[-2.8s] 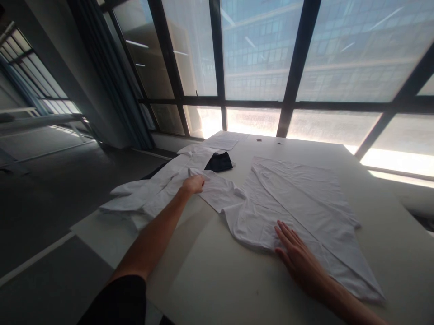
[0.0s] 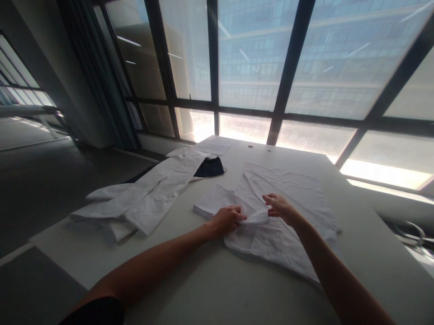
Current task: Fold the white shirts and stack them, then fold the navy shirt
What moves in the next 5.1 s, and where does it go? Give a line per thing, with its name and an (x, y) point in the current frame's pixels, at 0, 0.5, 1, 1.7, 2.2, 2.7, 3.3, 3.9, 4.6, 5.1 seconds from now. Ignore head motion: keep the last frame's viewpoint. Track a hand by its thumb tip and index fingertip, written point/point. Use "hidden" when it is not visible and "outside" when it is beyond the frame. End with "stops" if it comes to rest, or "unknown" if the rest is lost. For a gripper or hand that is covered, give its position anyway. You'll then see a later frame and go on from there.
left hand: (240, 222)/(246, 222) (243, 225)/(250, 222) (246, 224)/(254, 221) (234, 211)/(245, 201) (235, 214)/(245, 205) (242, 230)/(248, 223) (240, 191)/(245, 186) (238, 193)/(235, 195) stops
right hand: (261, 195)/(263, 199) (267, 212)/(270, 213) (260, 217)/(263, 215) (306, 176)/(302, 173) (330, 167)/(329, 160) (323, 180)/(323, 173) (322, 189)/(323, 182) (319, 190)/(320, 183) (320, 186)/(320, 183) (243, 243)/(246, 244)

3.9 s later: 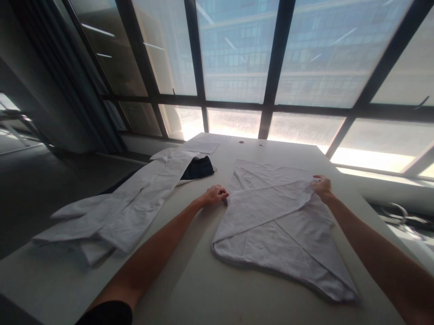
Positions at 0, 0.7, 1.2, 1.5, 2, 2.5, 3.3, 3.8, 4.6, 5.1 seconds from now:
left hand: (228, 194)/(226, 197) (228, 194)/(221, 198) (228, 196)/(223, 198) (226, 194)/(223, 197) (225, 195)/(222, 196) (224, 197)/(220, 197) (241, 210)/(240, 197) (223, 191)/(226, 188) (233, 196)/(237, 189) (241, 209)/(245, 200)
right hand: (312, 183)/(312, 177) (312, 180)/(312, 177) (235, 252)/(237, 252) (218, 255)/(226, 248) (218, 257)/(216, 256) (212, 260)/(212, 260) (209, 266)/(212, 264) (219, 240)/(217, 223) (214, 253)/(216, 229) (196, 295)/(199, 262)

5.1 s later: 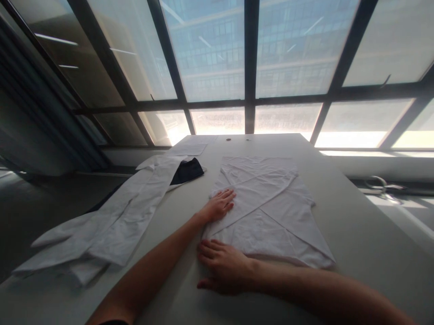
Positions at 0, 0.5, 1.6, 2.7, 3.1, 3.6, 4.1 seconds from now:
left hand: (232, 204)/(236, 194) (239, 210)/(244, 201) (222, 225)/(221, 228) (222, 227)/(219, 231) (223, 226)/(220, 229) (231, 204)/(231, 194) (230, 204)/(229, 193)
right hand: (195, 291)/(195, 261) (194, 303)/(195, 291) (209, 267)/(212, 268) (289, 173)/(291, 173) (290, 166)/(290, 166) (252, 182)/(252, 177) (269, 175)/(271, 169)

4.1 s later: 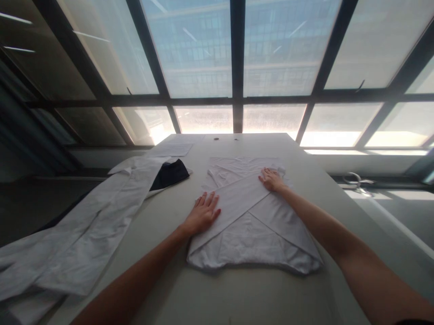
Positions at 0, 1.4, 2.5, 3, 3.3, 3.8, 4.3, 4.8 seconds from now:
left hand: (219, 210)/(218, 197) (218, 206)/(214, 194) (215, 206)/(214, 194) (215, 206)/(214, 195) (216, 206)/(218, 196) (227, 214)/(229, 202) (205, 198)/(205, 191) (212, 199)/(211, 190)
right hand: (258, 177)/(260, 171) (267, 172)/(273, 168) (252, 181)/(254, 174) (256, 180)/(257, 174) stops

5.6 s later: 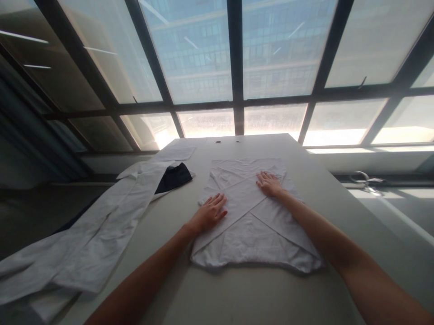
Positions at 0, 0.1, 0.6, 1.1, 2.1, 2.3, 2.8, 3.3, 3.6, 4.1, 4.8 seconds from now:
white long-sleeved shirt: (250, 205) (249, 205) (250, 205) (250, 205) (250, 205) (249, 206) (253, 207) (256, 204) (257, 203) (262, 204) (271, 199)
left hand: (227, 212)/(227, 199) (227, 213)/(228, 200) (227, 214)/(229, 200) (227, 214)/(230, 201) (227, 222)/(232, 209) (230, 224)/(234, 210) (246, 227)/(246, 212) (235, 211)/(237, 200) (229, 207)/(236, 195) (233, 210)/(239, 199) (247, 213)/(249, 200)

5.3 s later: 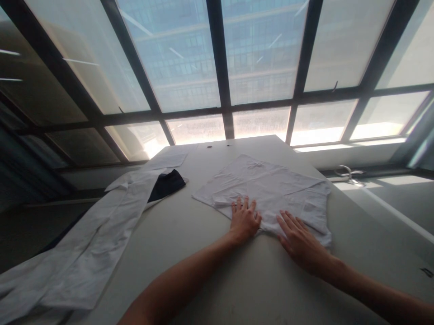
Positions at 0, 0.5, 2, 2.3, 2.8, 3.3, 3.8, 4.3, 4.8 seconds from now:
white long-sleeved shirt: (268, 192) (265, 190) (256, 197) stops
left hand: (259, 214)/(255, 200) (243, 192)/(244, 185) (238, 204)/(240, 194) (246, 210)/(249, 199) (246, 214)/(250, 202) (213, 236)/(223, 220) (182, 230)/(196, 219) (189, 224)/(195, 221) (194, 222)/(197, 220)
right hand: (280, 235)/(274, 217) (261, 205)/(261, 194) (254, 199)/(251, 189) (257, 202)/(254, 191) (276, 214)/(271, 202) (296, 234)/(284, 218) (324, 235)/(305, 226) (326, 234)/(313, 230) (325, 229)/(317, 228)

